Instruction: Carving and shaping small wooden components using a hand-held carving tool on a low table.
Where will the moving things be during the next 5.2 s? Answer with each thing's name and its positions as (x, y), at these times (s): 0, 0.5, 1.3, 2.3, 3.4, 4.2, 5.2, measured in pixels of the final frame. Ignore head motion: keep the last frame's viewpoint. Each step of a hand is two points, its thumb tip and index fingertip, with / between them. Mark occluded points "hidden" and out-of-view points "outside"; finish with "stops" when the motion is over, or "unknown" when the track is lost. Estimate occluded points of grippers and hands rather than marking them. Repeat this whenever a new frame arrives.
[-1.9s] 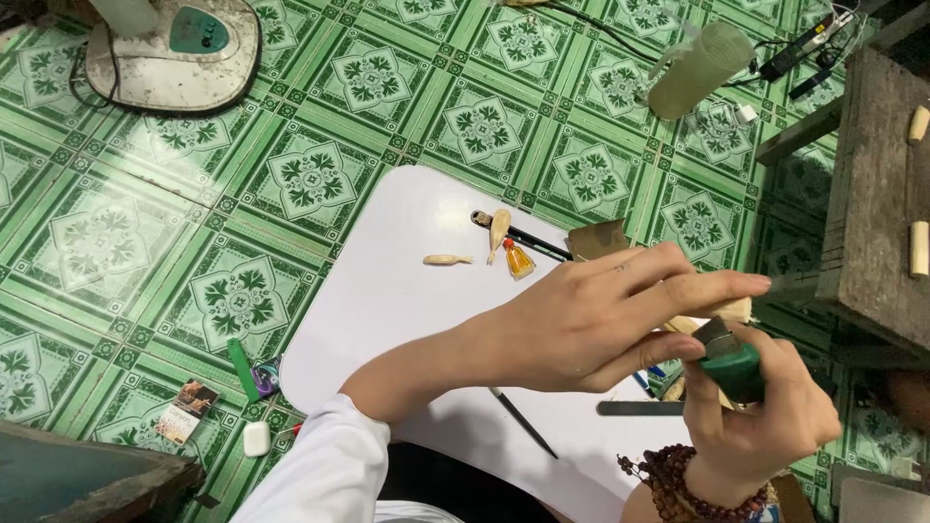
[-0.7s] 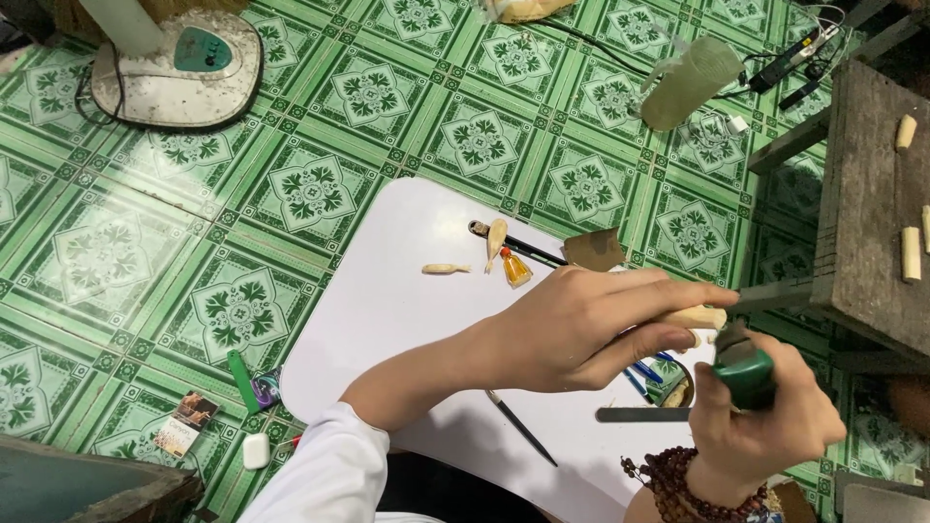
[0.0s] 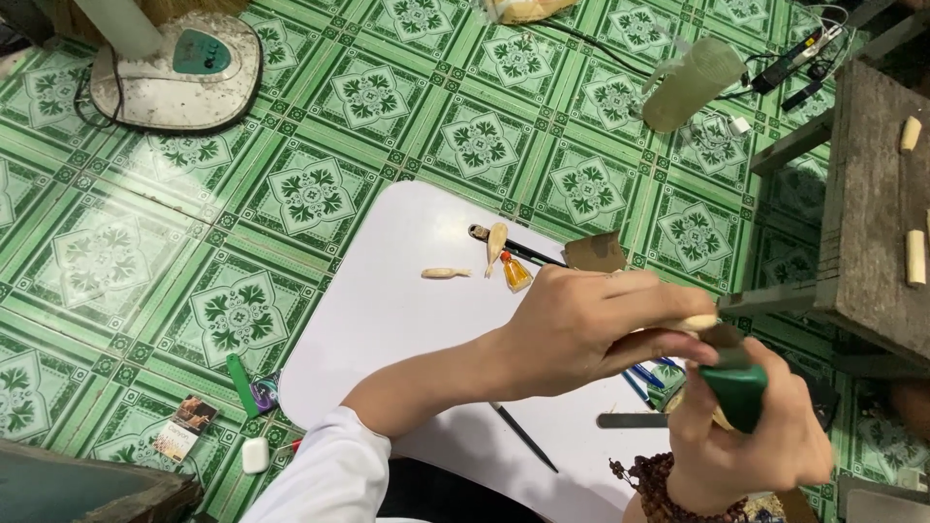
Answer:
green-handled utility knife: (734, 384) (733, 385) (781, 411) (708, 360) (711, 366) (708, 369) (701, 360)
small pale wooden stick: (693, 321) (690, 310) (701, 340) (703, 301) (691, 312) (691, 319) (681, 308)
left hand: (695, 352)/(706, 310) (671, 316)/(722, 307) (690, 350)/(710, 325) (668, 339)/(719, 281) (678, 356)/(720, 302) (672, 356)/(713, 307) (670, 348)/(700, 297)
right hand: (694, 373)/(749, 345) (703, 375)/(731, 344) (725, 348)/(732, 354) (687, 370)/(703, 318) (688, 374)/(714, 329) (689, 379)/(710, 330) (677, 367)/(716, 316)

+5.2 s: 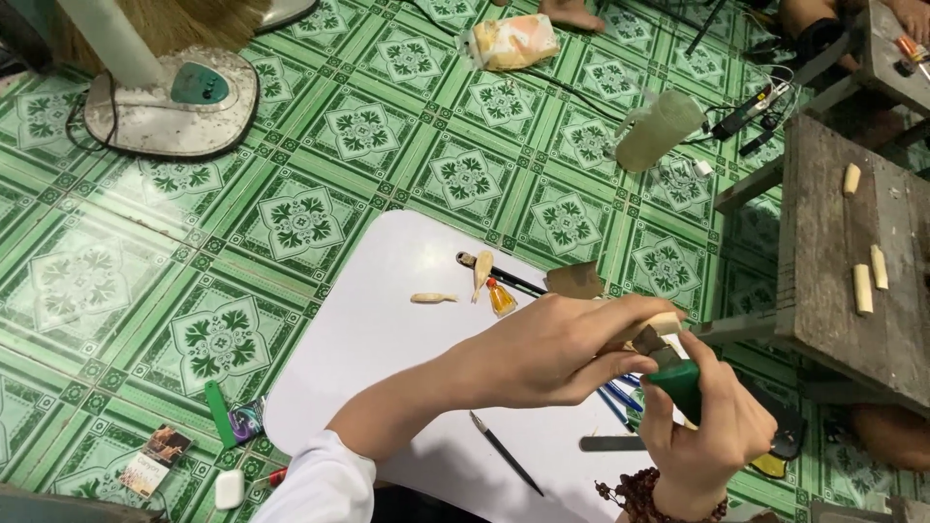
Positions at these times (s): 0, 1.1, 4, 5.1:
green-handled utility knife: (674, 376) (690, 386) hidden (636, 338)
small pale wooden stick: (654, 325) (646, 337) (588, 264) (600, 282)
left hand: (645, 362)/(670, 316) (662, 376)/(649, 337) (579, 279)/(593, 255) (607, 321)/(628, 278)
right hand: (653, 383)/(686, 336) (667, 393)/(706, 346) (634, 326)/(661, 265) (618, 351)/(655, 303)

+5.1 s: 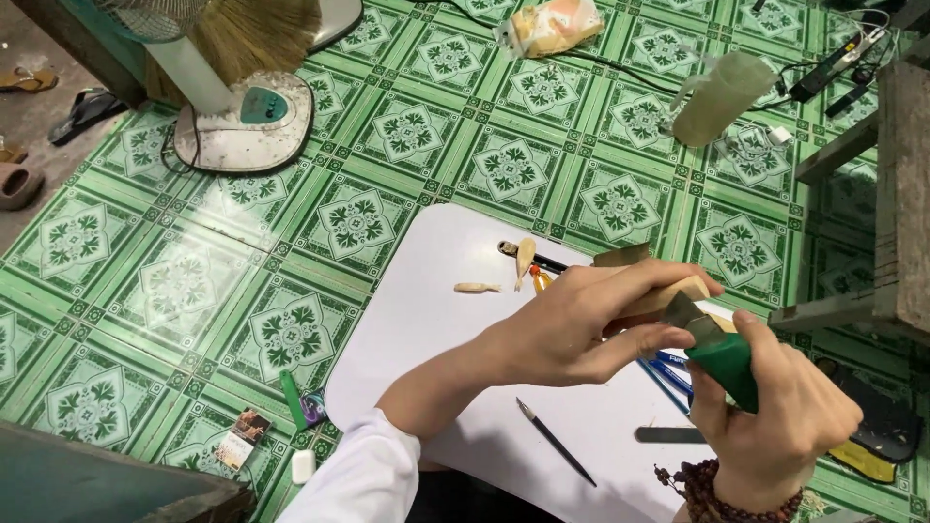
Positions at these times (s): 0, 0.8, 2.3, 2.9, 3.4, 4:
green-handled utility knife: (719, 353) (721, 356) (787, 361) (730, 364) (730, 358) (750, 364)
small pale wooden stick: (673, 295) (698, 300) (651, 294) (699, 296) (694, 296) (682, 281)
left hand: (683, 339)/(707, 289) (691, 343)/(717, 288) (675, 325)/(645, 302) (689, 351)/(721, 274) (694, 346)/(696, 298) (666, 304)/(698, 269)
right hand: (699, 368)/(742, 312) (694, 370)/(752, 321) (733, 361)/(807, 322) (708, 377)/(742, 326) (694, 363)/(756, 319) (713, 373)/(758, 331)

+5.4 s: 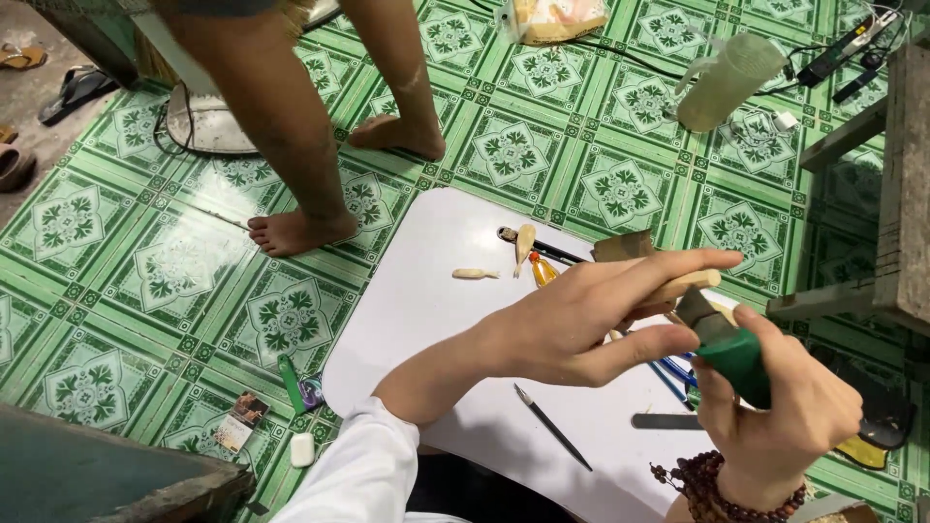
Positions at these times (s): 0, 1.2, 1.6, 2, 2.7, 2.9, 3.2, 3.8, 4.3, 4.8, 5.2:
green-handled utility knife: (729, 350) (719, 356) (787, 358) (749, 361) (733, 353) (812, 376) (733, 361) (721, 345) (767, 373) (724, 367) (849, 401)
small pale wooden stick: (686, 285) (699, 294) (671, 303) (681, 285) (708, 299) (682, 283) (682, 286) (687, 286) (687, 302) (701, 325) (655, 305)
left hand: (686, 337)/(729, 258) (675, 343)/(724, 270) (685, 327)/(690, 298) (675, 317)/(715, 272) (699, 333)/(722, 284) (685, 314)/(706, 263) (673, 312)/(711, 266) (687, 329)/(693, 284) (684, 323)/(694, 292) (691, 362)/(707, 317) (671, 306)/(684, 305)
right hand: (711, 365)/(743, 309) (700, 366)/(732, 314) (744, 355)/(815, 317) (714, 372)/(762, 327) (700, 359)/(763, 317) (757, 365)/(827, 333) (713, 372)/(744, 329) (693, 359)/(748, 312) (737, 378)/(778, 335) (707, 383)/(748, 330) (804, 368)/(875, 352)

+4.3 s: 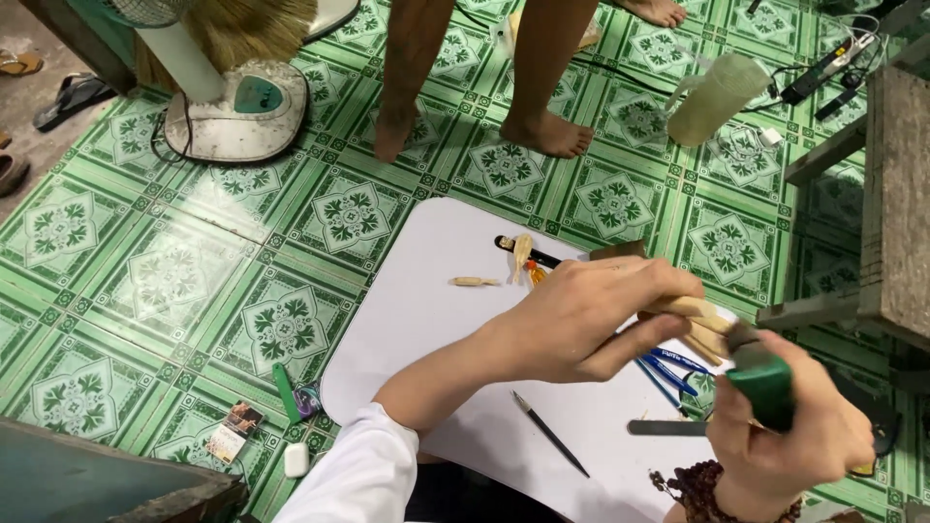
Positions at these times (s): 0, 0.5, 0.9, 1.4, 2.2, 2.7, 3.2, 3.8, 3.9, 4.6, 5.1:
green-handled utility knife: (759, 376) (717, 371) (836, 402) (743, 360) (714, 341) (713, 337) (705, 324) (700, 314) (702, 311) (724, 320) (720, 323)
small pale wooden stick: (683, 307) (696, 328) (652, 310) (673, 283) (682, 275) (688, 278) (683, 268) (670, 261) (666, 256) (662, 274) (658, 272)
left hand: (681, 326)/(689, 297) (687, 364)/(702, 320) (667, 310)/(680, 310) (671, 308)/(687, 275) (681, 344)/(707, 270) (680, 328)/(706, 271) (680, 313)/(692, 270) (680, 295)/(677, 267) (681, 290)/(665, 269) (673, 275)/(673, 269) (670, 277)/(670, 272)
right hand: (731, 381)/(768, 340) (702, 385)/(740, 335) (794, 371)/(859, 355) (715, 379)/(764, 313) (699, 371)/(737, 305) (703, 368)/(737, 303) (686, 348)/(735, 290) (681, 335)/(739, 290) (683, 333)/(739, 288) (709, 341)/(746, 295) (705, 345)/(740, 296)

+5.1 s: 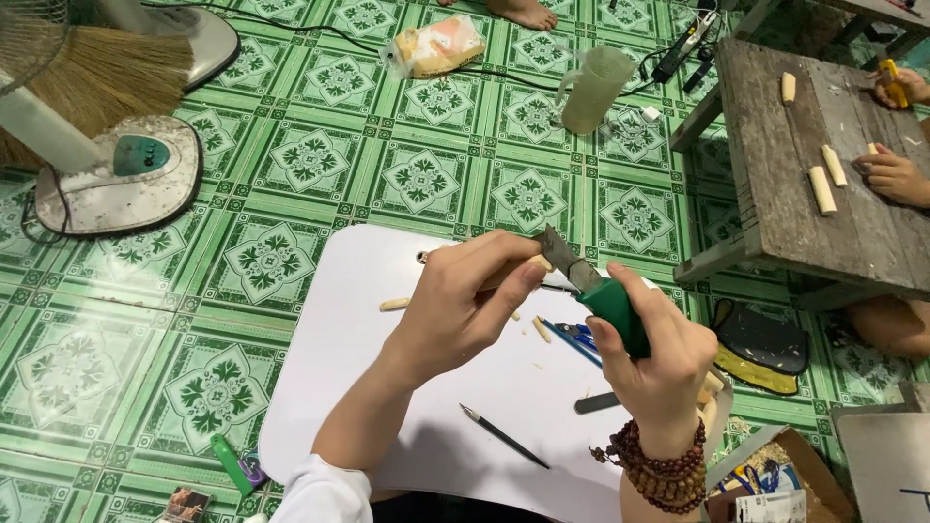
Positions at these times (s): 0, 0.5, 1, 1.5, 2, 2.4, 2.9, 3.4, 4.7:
green-handled utility knife: (603, 298) (596, 303) (583, 316) (585, 319) (635, 315) (604, 322) (648, 311) (578, 326) (621, 323)
small pale wooden stick: (530, 266) (517, 254) (553, 270) (558, 274) (541, 285) (572, 274) (559, 276) (544, 279) (532, 271)
left hand: (538, 268)/(543, 263) (528, 260)/(539, 247) (553, 308)/(578, 247) (555, 305)/(574, 254) (566, 305)/(565, 269) (568, 317)/(585, 267) (557, 292)/(580, 256) (557, 319)/(579, 260) (537, 284)/(559, 256)
right hand: (593, 322)/(616, 270) (590, 327)/(610, 273) (577, 343)/(598, 282) (579, 341)/(609, 285) (621, 341)/(658, 287) (596, 346)/(620, 289) (630, 334)/(669, 280) (571, 348)/(591, 293) (615, 347)/(643, 291)

